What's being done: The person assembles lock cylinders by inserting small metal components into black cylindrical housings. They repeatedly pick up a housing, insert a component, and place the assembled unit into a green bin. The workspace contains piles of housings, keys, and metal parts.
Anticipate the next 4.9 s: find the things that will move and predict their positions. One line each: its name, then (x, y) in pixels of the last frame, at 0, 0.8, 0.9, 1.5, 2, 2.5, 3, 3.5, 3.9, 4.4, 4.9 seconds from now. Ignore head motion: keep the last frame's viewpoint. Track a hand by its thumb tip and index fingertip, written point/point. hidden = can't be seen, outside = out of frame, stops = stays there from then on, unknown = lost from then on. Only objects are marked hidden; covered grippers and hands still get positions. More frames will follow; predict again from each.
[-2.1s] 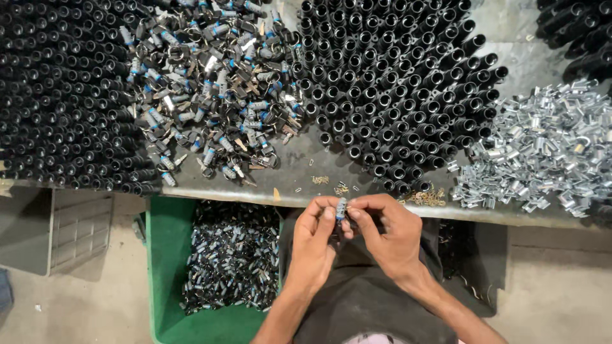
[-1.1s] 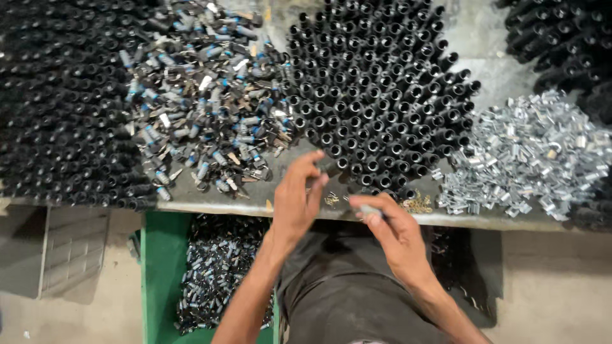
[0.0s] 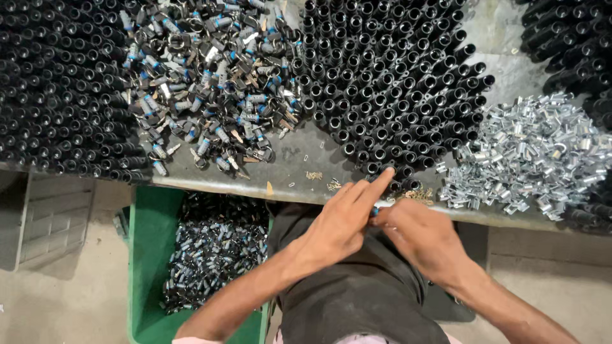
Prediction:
grey and blue lock core with key: (377, 210) (363, 218) (368, 219) hidden hidden hidden hidden hidden hidden hidden hidden
black cylindrical lock housing: hidden (352, 218) (357, 219) (358, 234) hidden hidden hidden hidden hidden hidden hidden
grey and blue lock core with key: hidden hidden hidden hidden hidden (266, 178) (318, 195) (369, 205) (377, 198) (346, 208) hidden
black cylindrical lock housing: (349, 149) (349, 149) (349, 149) (349, 149) (349, 149) (349, 149) (349, 149) (349, 149) (342, 177) (333, 210) (375, 221)
left hand: (363, 221)/(389, 172) (350, 206)/(353, 219) (352, 208)/(354, 220) (370, 238)/(359, 221) (264, 142)/(249, 139) (260, 178)/(271, 166) (309, 196)/(318, 189) (350, 193)/(347, 189) (346, 187)/(338, 182) (339, 209)/(352, 193) (355, 209)/(365, 184)
right hand: (384, 227)/(386, 219) (369, 230)/(371, 222) (367, 223)/(372, 213) (365, 223)/(356, 218) (424, 266)/(409, 257) (313, 210)/(309, 190) (332, 197)/(335, 192) (372, 205)/(363, 197) (386, 211)/(374, 190) (358, 216)/(357, 203) (364, 215)/(378, 205)

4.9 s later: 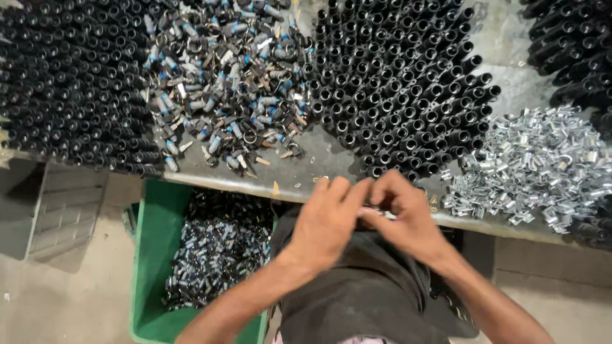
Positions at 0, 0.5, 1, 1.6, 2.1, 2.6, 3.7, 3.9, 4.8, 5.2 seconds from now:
black cylindrical lock housing: (376, 223) (413, 234) hidden hidden hidden hidden hidden hidden hidden hidden
grey and blue lock core with key: hidden hidden hidden (298, 187) (335, 200) (354, 205) hidden hidden hidden hidden
grey and blue lock core with key: hidden hidden hidden hidden hidden hidden hidden hidden (290, 185) (333, 198)
left hand: (355, 212)/(367, 187) (376, 242)/(377, 201) (261, 116)/(262, 114) (287, 172)/(299, 172) (326, 196)/(336, 194) (344, 203)/(349, 206) (354, 202)/(369, 190) (356, 212)/(372, 189) (290, 182)/(299, 168) (323, 198)/(329, 190)
right hand: (364, 218)/(378, 208) (422, 229)/(408, 227) (395, 255)/(383, 241) (325, 203)/(324, 195) (349, 201)/(355, 195) (361, 210)/(362, 200) (367, 206)/(376, 200) (367, 209)/(371, 200) (333, 204)/(332, 196) (351, 197)/(349, 191)

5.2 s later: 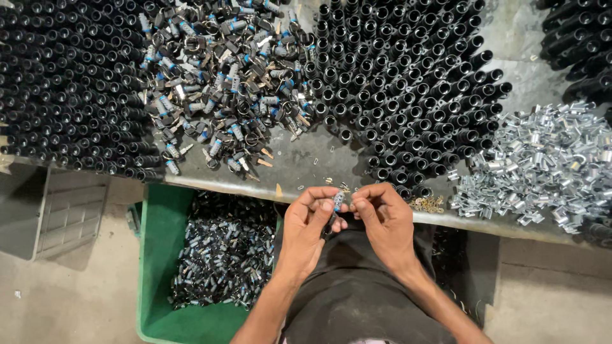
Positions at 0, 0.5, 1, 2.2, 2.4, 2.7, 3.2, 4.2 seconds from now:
grey and blue lock core with key: (338, 202) (344, 202) (353, 203) (362, 205) hidden hidden hidden hidden
black cylindrical lock housing: (345, 135) (345, 135) (345, 135) (354, 204) hidden hidden hidden hidden
left hand: (328, 202)/(335, 193) (337, 204)/(341, 195) (350, 211)/(350, 196) (353, 208)/(366, 190) (353, 206)/(370, 193) (367, 210)/(385, 186) (267, 96)/(268, 82) (356, 213)/(359, 202)
right hand: (357, 200)/(355, 194) (362, 202)/(360, 196) (365, 209)/(366, 198) (371, 214)/(367, 201) (367, 214)/(372, 206) (373, 214)/(384, 206) (347, 234)/(343, 217) (375, 208)/(381, 201)

